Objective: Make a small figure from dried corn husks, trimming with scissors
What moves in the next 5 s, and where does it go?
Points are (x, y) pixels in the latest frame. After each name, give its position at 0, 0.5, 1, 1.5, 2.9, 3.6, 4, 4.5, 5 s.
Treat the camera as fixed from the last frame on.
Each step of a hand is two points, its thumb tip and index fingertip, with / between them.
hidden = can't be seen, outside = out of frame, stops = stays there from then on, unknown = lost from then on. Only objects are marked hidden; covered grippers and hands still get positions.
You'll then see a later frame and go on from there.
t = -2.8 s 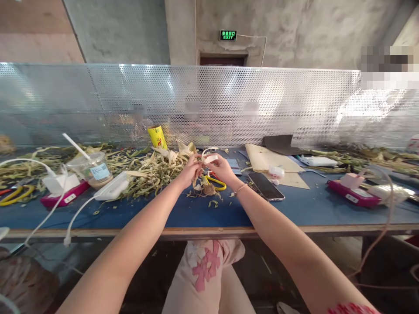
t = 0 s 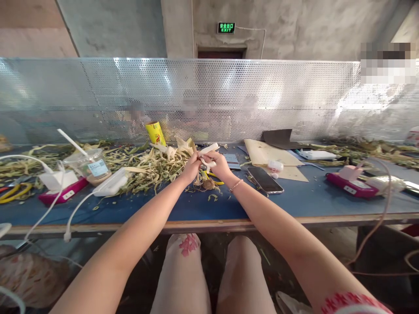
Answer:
right hand: (203, 157)/(199, 158) (202, 160)/(195, 161) (207, 155)/(204, 148) (203, 158)/(198, 152) (207, 152)/(208, 155) (206, 154)/(205, 155) (208, 152)/(209, 154) (200, 161)/(199, 164) (208, 152)/(210, 153)

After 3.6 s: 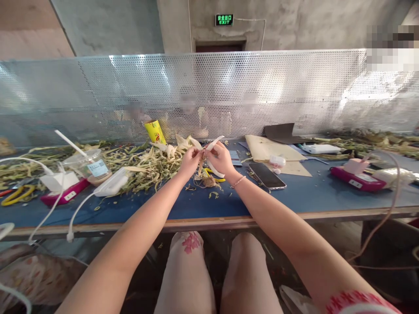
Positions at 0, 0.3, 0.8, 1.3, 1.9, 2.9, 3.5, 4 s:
left hand: (203, 150)/(199, 156) (200, 147)/(200, 151) (197, 146)/(196, 149) (199, 148)/(198, 151) (210, 157)/(200, 151) (205, 149)/(202, 152) (209, 153)/(208, 155) (195, 144)/(196, 148)
right hand: (206, 152)/(204, 152) (207, 149)/(208, 151) (200, 159)/(199, 162) (207, 149)/(209, 151) (209, 148)/(213, 151) (211, 147)/(215, 150) (210, 147)/(215, 151) (203, 159)/(208, 157)

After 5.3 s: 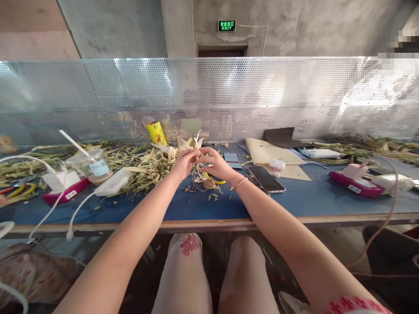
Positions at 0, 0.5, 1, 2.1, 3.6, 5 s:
pale corn husk strip: (198, 149) (198, 150) (201, 153) (204, 156) (202, 154) (205, 157)
left hand: (198, 150)/(196, 154) (196, 149)/(195, 151) (202, 154)/(197, 155) (210, 163)/(205, 160) (199, 156)/(196, 155) (213, 164)/(205, 169)
right hand: (200, 169)/(196, 166) (202, 166)/(196, 163) (202, 162)/(199, 161) (205, 156)/(209, 158) (209, 159)/(212, 154) (209, 154)/(207, 153)

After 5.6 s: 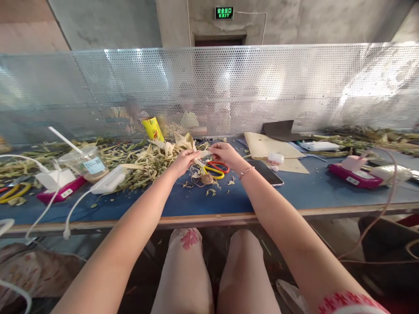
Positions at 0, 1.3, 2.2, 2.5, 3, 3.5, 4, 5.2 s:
left hand: (202, 153)/(199, 156) (207, 160)/(198, 153) (208, 160)/(201, 147) (203, 156)/(200, 144) (200, 148)/(199, 148) (204, 150)/(200, 149) (203, 151)/(199, 150) (205, 152)/(200, 153)
right hand: (207, 149)/(211, 151) (199, 156)/(204, 156) (202, 152)/(204, 151) (203, 150)/(205, 150) (204, 149)/(204, 150) (205, 148)/(206, 150) (204, 152)/(203, 151) (205, 154)/(206, 152)

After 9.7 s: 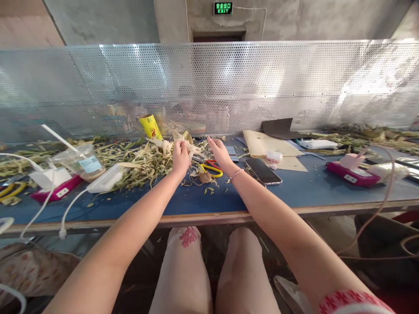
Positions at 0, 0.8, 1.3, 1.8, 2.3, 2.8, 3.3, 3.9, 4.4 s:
left hand: (186, 140)/(186, 143) (194, 143)/(190, 149) (197, 145)/(196, 151) (185, 142)/(185, 149) (189, 139)/(188, 149) (180, 137)/(181, 148) (191, 139)/(191, 147) (197, 142)/(193, 147) (193, 145)/(193, 155)
right hand: (208, 138)/(206, 145) (202, 147)/(206, 155) (201, 147)/(203, 154) (199, 145)/(200, 155) (211, 140)/(207, 145) (206, 142)/(206, 150) (211, 140)/(209, 146) (201, 148)/(204, 155) (198, 148)/(198, 153)

